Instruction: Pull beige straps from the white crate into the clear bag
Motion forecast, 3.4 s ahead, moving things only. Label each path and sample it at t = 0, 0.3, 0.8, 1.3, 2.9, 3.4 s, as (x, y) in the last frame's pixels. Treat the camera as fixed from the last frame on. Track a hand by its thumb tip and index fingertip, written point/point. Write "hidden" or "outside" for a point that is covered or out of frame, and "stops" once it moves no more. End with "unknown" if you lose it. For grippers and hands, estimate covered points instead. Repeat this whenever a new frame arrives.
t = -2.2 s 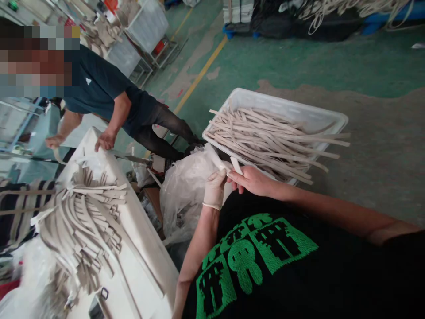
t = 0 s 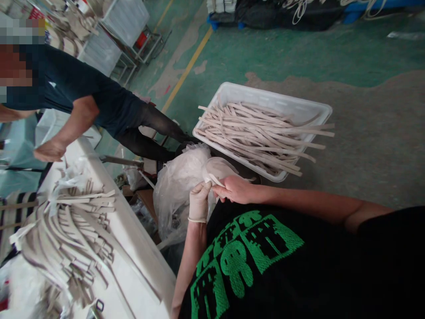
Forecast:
beige strap: (209, 181) (210, 181) (214, 170) (217, 196) (237, 156) (289, 119)
beige strap: (218, 182) (223, 199) (222, 164) (258, 175) (269, 126) (260, 81)
clear plastic sleeve: (207, 177) (210, 176) (217, 163) (242, 183) (235, 185) (290, 122)
left hand: (210, 182)/(211, 183) (214, 188)/(216, 187) (204, 172)/(224, 171) (157, 175)/(159, 166) (227, 190)/(224, 180) (182, 201)/(182, 197)
right hand: (208, 189)/(217, 200) (211, 173)/(203, 171) (204, 176)/(204, 182) (249, 193)/(263, 202) (241, 144)/(240, 148) (253, 93)/(248, 89)

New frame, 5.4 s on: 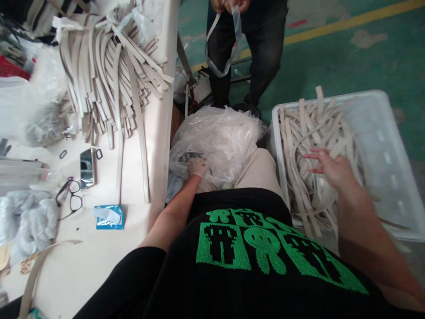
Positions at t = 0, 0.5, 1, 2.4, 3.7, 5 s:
beige strap: (334, 154) (315, 188) (280, 158) (292, 143) (262, 175) (287, 178)
clear plastic sleeve: hidden hidden (234, 142) (258, 161) (256, 156) (294, 147)
right hand: (318, 153)/(309, 154) (296, 185)/(289, 184) (261, 158)/(248, 168) (267, 149)/(266, 150) (245, 178)/(244, 186) (284, 183)/(275, 195)

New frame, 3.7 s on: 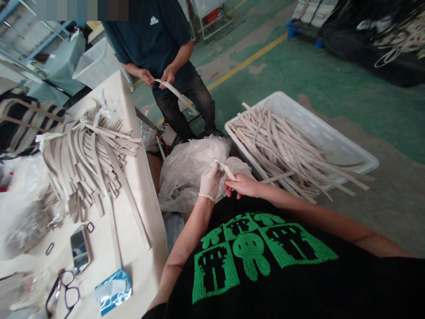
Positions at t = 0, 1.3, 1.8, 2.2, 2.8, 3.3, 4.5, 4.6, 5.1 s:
beige strap: (230, 175) (245, 168) (248, 169) (244, 166) (241, 164) (241, 170) (250, 170) (252, 172) (222, 187)
clear plastic sleeve: (218, 164) (236, 147) (245, 157) (242, 158) (241, 159) (242, 165) (271, 182) (284, 187) (246, 198)
left hand: (218, 159)/(219, 165) (242, 151)/(241, 153) (247, 157)/(245, 160) (244, 154)/(242, 158) (243, 158)/(241, 161) (244, 165)/(241, 169) (224, 152)/(244, 153) (212, 147)/(229, 141) (205, 144)/(213, 142)
right hand: (222, 184)/(224, 191) (246, 173)/(245, 185) (245, 169)/(243, 181) (240, 172)/(239, 183) (240, 171)/(236, 184) (238, 176)/(238, 189) (268, 179)/(257, 178) (283, 189)/(272, 191) (255, 184)/(254, 195)

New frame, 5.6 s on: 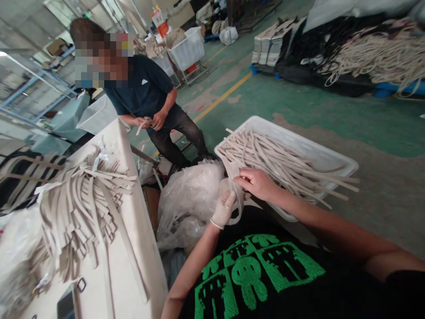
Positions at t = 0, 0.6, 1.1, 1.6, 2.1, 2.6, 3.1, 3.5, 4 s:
beige strap: (238, 191) (241, 183) (237, 178) (261, 143) (279, 128) hidden hidden hidden hidden
beige strap: (129, 253) (129, 253) (129, 253) (129, 253) (129, 253) (129, 253) (129, 253) (129, 253) (97, 262)
beige strap: (105, 261) (105, 261) (105, 261) (105, 261) (105, 261) (105, 261) (105, 261) (105, 261) outside
clear plastic sleeve: (233, 177) (241, 179) (237, 183) (254, 169) (279, 135) hidden hidden hidden hidden
left hand: (236, 190)/(245, 192) (244, 201)/(252, 203) (245, 186)/(247, 191) (239, 196)/(233, 185) (226, 199)/(221, 192) (211, 192)/(204, 184) (155, 176)/(141, 170) (131, 217)/(97, 226) (119, 233)/(99, 232)
right hand: (234, 179)/(246, 185) (239, 165)/(239, 171) (235, 178)/(241, 182) (267, 130)/(269, 137) (283, 124)/(278, 122) unknown

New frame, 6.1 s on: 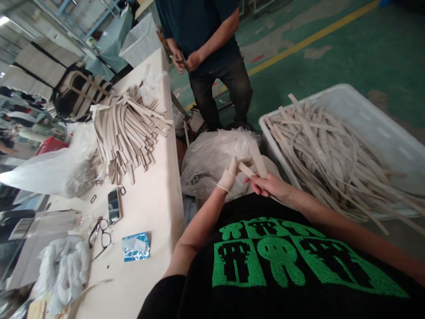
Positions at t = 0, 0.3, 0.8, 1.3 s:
beige strap: (247, 172) (253, 174) (253, 174) (262, 171)
left hand: (234, 155)/(248, 164) (223, 164)/(220, 159) unknown
right hand: (247, 179)/(246, 185) (254, 175)/(249, 183) (251, 176)/(248, 184) (253, 166)/(252, 171)

